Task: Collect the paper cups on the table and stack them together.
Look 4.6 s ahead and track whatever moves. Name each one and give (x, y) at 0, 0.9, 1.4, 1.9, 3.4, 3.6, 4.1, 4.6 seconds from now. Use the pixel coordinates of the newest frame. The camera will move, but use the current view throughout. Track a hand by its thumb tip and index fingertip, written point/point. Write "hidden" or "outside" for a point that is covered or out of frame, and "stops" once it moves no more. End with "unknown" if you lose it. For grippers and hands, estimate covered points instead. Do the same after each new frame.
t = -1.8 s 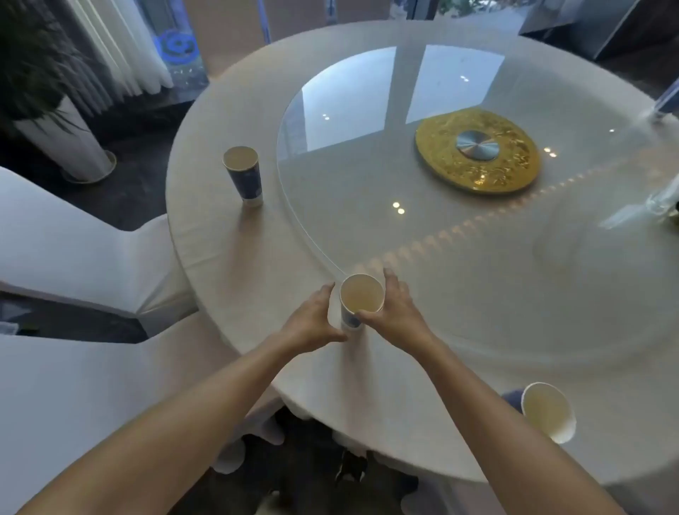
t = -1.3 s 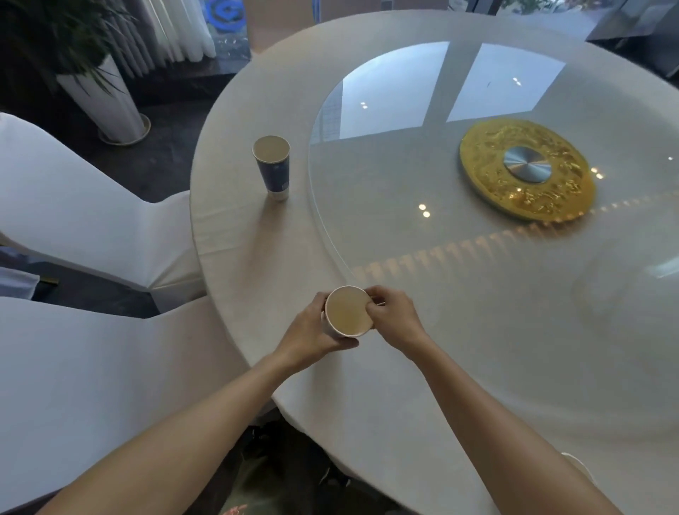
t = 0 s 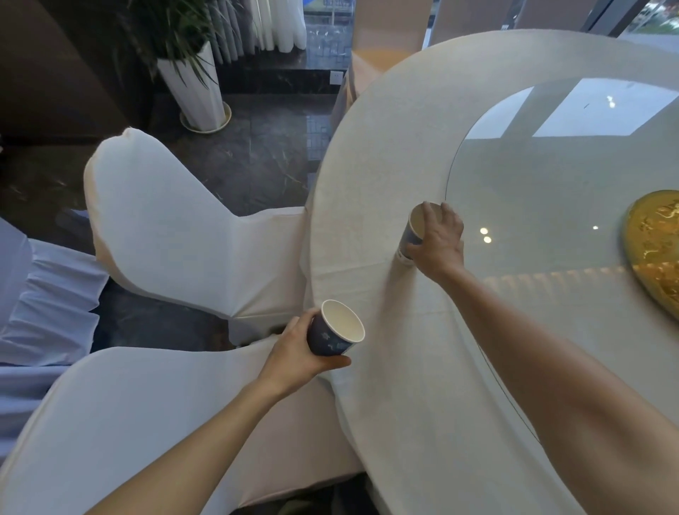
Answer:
blue paper cup: (334, 328) (470, 395) outside outside outside outside outside outside
blue paper cup: (415, 234) (563, 423) outside outside outside outside outside outside
left hand: (350, 362)/(326, 311) (487, 446)/(478, 375) outside outside outside outside outside outside
right hand: (407, 244)/(426, 204) (566, 432)/(604, 392) outside outside outside outside outside outside

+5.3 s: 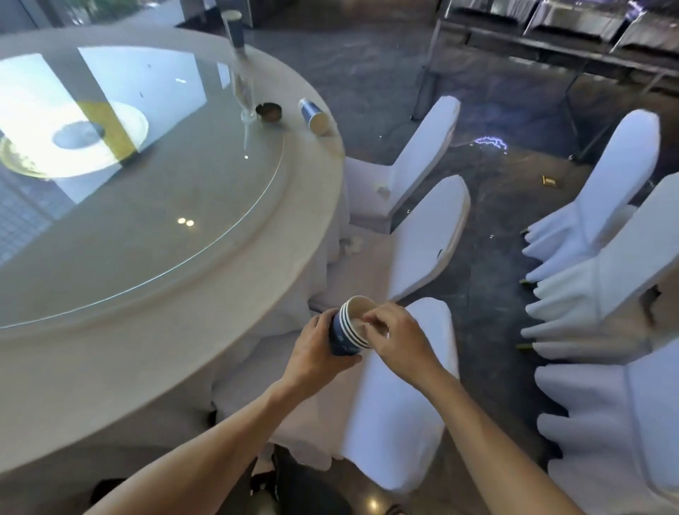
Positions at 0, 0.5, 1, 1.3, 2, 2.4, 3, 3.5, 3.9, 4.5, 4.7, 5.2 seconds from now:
blue paper cup: (339, 337) (405, 364) (422, 268) (424, 232) (391, 230) (368, 246) (369, 256) (372, 196) (383, 156) (383, 157) (377, 163) (377, 182)
blue paper cup: (347, 327) (411, 348) (425, 259) (425, 222) (388, 224) (365, 240) (366, 252) (370, 192) (379, 152) (380, 154) (375, 159) (375, 179)
blue paper cup: (359, 320) (437, 341) (443, 243) (441, 204) (394, 207) (366, 227) (364, 242) (372, 178) (382, 135) (382, 139) (377, 145) (374, 169)
crumpled white tissue: (352, 245) (352, 245) (352, 245) (352, 245) (352, 245) (352, 245) (373, 253) (365, 171) (385, 135) (382, 152) (378, 157) (377, 177)
left hand: (362, 363)/(346, 317) (442, 377)/(406, 337) (452, 271)/(418, 249) (453, 232)/(417, 220) (408, 225)/(378, 225) (384, 239)/(356, 246) (380, 244)/(358, 259) (388, 191)/(361, 197) (396, 149)/(371, 152) (397, 152)/(374, 156) (391, 156)/(368, 162) (388, 176)/(366, 182)
right hand: (369, 327)/(366, 323) (438, 365)/(438, 379) (462, 258)/(449, 258) (455, 216)/(442, 217) (404, 193)/(388, 191) (376, 227)/(354, 223) (374, 247)/(367, 253) (367, 173)/(367, 171) (385, 130)/(387, 139) (386, 140)/(373, 139) (386, 152)/(370, 145) (381, 184)/(365, 182)

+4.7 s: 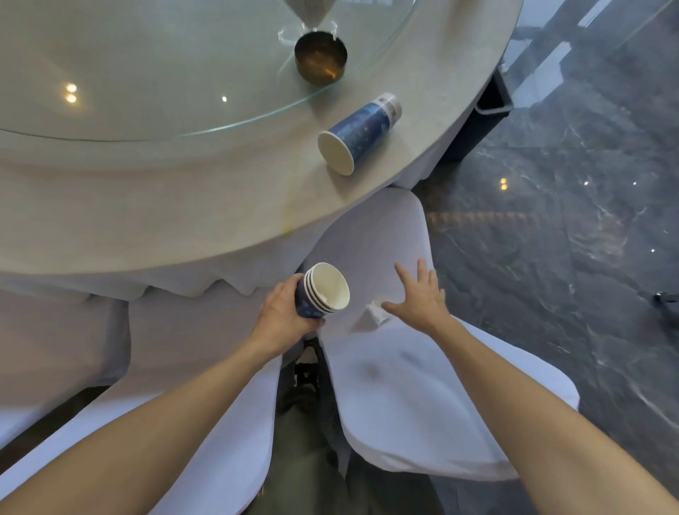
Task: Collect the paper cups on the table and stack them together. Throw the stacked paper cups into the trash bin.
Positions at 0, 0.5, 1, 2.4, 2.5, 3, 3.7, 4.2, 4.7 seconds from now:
blue paper cup: (306, 301) (315, 310) (326, 299) (294, 241) (294, 240) (272, 228) (249, 227) (286, 175) (490, 185)
blue paper cup: (316, 293) (322, 303) (334, 291) (299, 226) (299, 225) (279, 215) (255, 213) (290, 155) (497, 148)
blue paper cup: (328, 287) (333, 296) (344, 286) (313, 209) (313, 208) (286, 200) (260, 199) (291, 133) (506, 109)
blue paper cup: (359, 134) (359, 134) (359, 134) (359, 134) (359, 134) (361, 132) (379, 157) (388, 203) (468, 266)
crumpled white tissue: (326, 296) (328, 304) (340, 294) hidden hidden hidden hidden hidden hidden
crumpled white tissue: (378, 312) (378, 312) (379, 302) hidden hidden (293, 210) (268, 208) (303, 144) (521, 127)
left hand: (329, 323)/(310, 281) (334, 325)/(316, 290) (344, 316)/(326, 281) (333, 256)/(296, 217) (330, 255)/(293, 215) (302, 241)/(270, 208) (277, 240)/(246, 211) (315, 187)/(275, 150) (531, 202)/(487, 120)
right hand: (384, 302)/(398, 265) (374, 309)/(370, 281) (388, 304)/(379, 301) (310, 216)/(327, 246) (306, 215)/(323, 244) (332, 161)/(325, 128) (360, 180)/(347, 142) (370, 214)/(394, 169) (476, 282)/(516, 238)

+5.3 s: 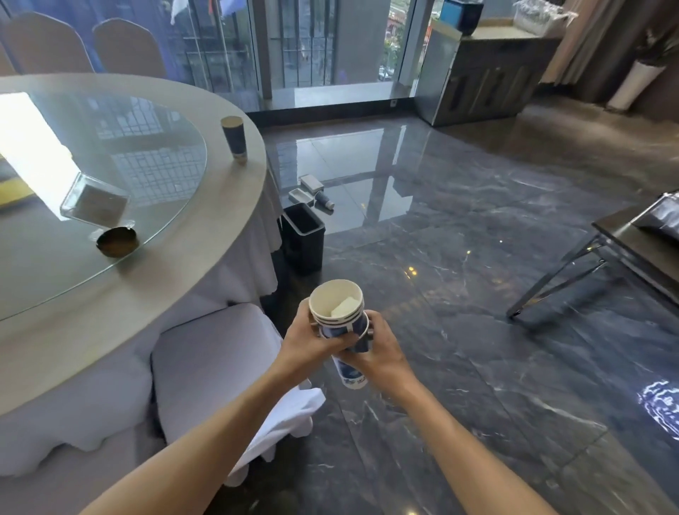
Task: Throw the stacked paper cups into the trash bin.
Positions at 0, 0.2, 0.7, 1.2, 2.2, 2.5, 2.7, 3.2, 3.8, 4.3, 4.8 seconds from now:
blue paper cup: (339, 327) (358, 327) (381, 266) (343, 199) (228, 138) (214, 133) (205, 123) (217, 84) (287, 108) hidden hidden
blue paper cup: (337, 316) (358, 321) (380, 262) (342, 195) (224, 135) (210, 130) (202, 121) (213, 82) (285, 106) hidden hidden
blue paper cup: (336, 302) (356, 310) (378, 254) (339, 193) (218, 137) (204, 132) (196, 123) (207, 87) (282, 107) (299, 140) (305, 199)
blue paper cup: (351, 362) (366, 357) (384, 285) (350, 210) (243, 137) (226, 130) (219, 120) (233, 84) (287, 102) hidden hidden
blue paper cup: (234, 138) (234, 138) (234, 138) (234, 138) (234, 138) (236, 135) (234, 138) (258, 132) (293, 130) hidden hidden
crumpled white tissue: (345, 308) (365, 314) (382, 256) (344, 190) (224, 132) (210, 126) (201, 118) (210, 78) (286, 103) (302, 137) (306, 198)
left hand: (356, 341)/(331, 301) (371, 331)/(345, 295) (389, 269)/(370, 249) (353, 199)/(333, 183) (240, 127)/(212, 137) (224, 126)/(199, 130) (216, 115)/(191, 122) (229, 77)/(207, 88) (280, 97)/(274, 106) (298, 138)/(294, 139) (303, 201)/(301, 201)
right hand: (334, 350)/(356, 318) (348, 344)/(367, 314) (378, 280)/(385, 261) (345, 206)/(344, 195) (249, 135)/(254, 123) (233, 133)/(242, 116) (232, 134)/(235, 122) (254, 125)/(254, 114) (284, 112)/(287, 106) (312, 141)/(303, 136) (311, 195)/(309, 199)

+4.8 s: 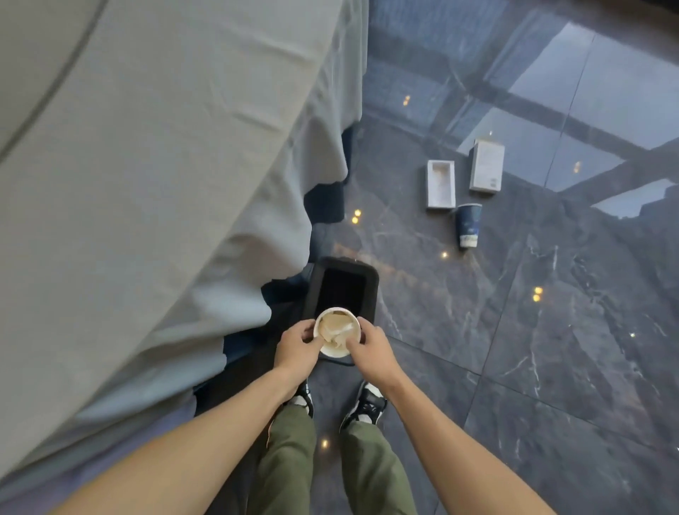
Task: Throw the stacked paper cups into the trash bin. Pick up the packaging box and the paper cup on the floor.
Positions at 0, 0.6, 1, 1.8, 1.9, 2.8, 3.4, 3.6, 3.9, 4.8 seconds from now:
left hand: (320, 343)/(323, 327) (320, 344)/(326, 341) (321, 338)/(324, 330) (540, 280)/(494, 226) (609, 272)/(554, 205) outside (541, 115)/(501, 99) (498, 145)/(466, 134) (459, 176)/(431, 173) (436, 181)/(431, 176)
right hand: (350, 342)/(343, 340) (339, 334)/(337, 337) (338, 340)/(333, 347) (568, 315)/(555, 294) (632, 307)/(610, 276) outside (576, 115)/(606, 106) (524, 147)/(550, 141) (487, 172)/(505, 173) (472, 172)/(495, 185)

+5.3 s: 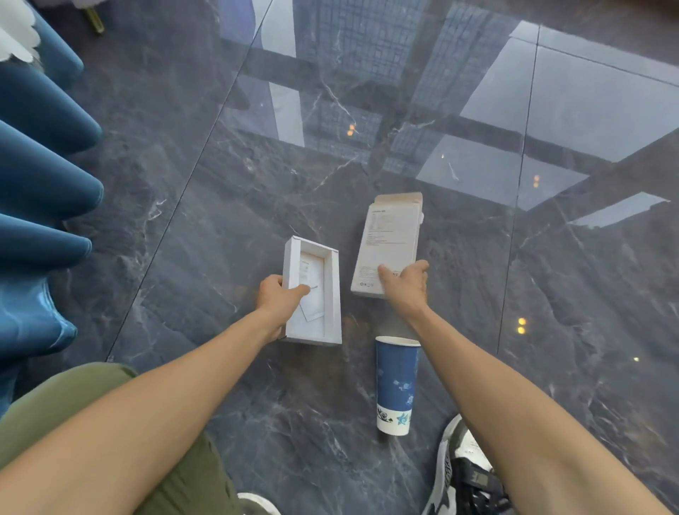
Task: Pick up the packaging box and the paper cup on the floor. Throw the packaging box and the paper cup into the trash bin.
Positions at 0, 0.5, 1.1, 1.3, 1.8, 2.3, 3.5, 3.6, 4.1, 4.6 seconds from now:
open white box tray: (313, 291) (321, 286) (301, 278) (308, 268) (307, 263) (272, 300) hidden hidden hidden hidden
white printed packaging box: (387, 245) (367, 252) (347, 276) (356, 277) (356, 265) (359, 299) hidden hidden hidden hidden
blue paper cup: (396, 384) (396, 384) (396, 384) (396, 384) (392, 361) (456, 320) hidden hidden hidden hidden
left hand: (306, 288)/(295, 288) (332, 258)/(321, 270) (337, 284)/(318, 279) (342, 288)/(330, 283) (345, 279)/(333, 272) (338, 338)/(304, 306) unknown
right hand: (382, 267)/(407, 269) (383, 263)/(393, 274) (398, 321)/(392, 324) (374, 356)/(403, 333) (380, 343)/(408, 338) (439, 294)/(477, 288) unknown

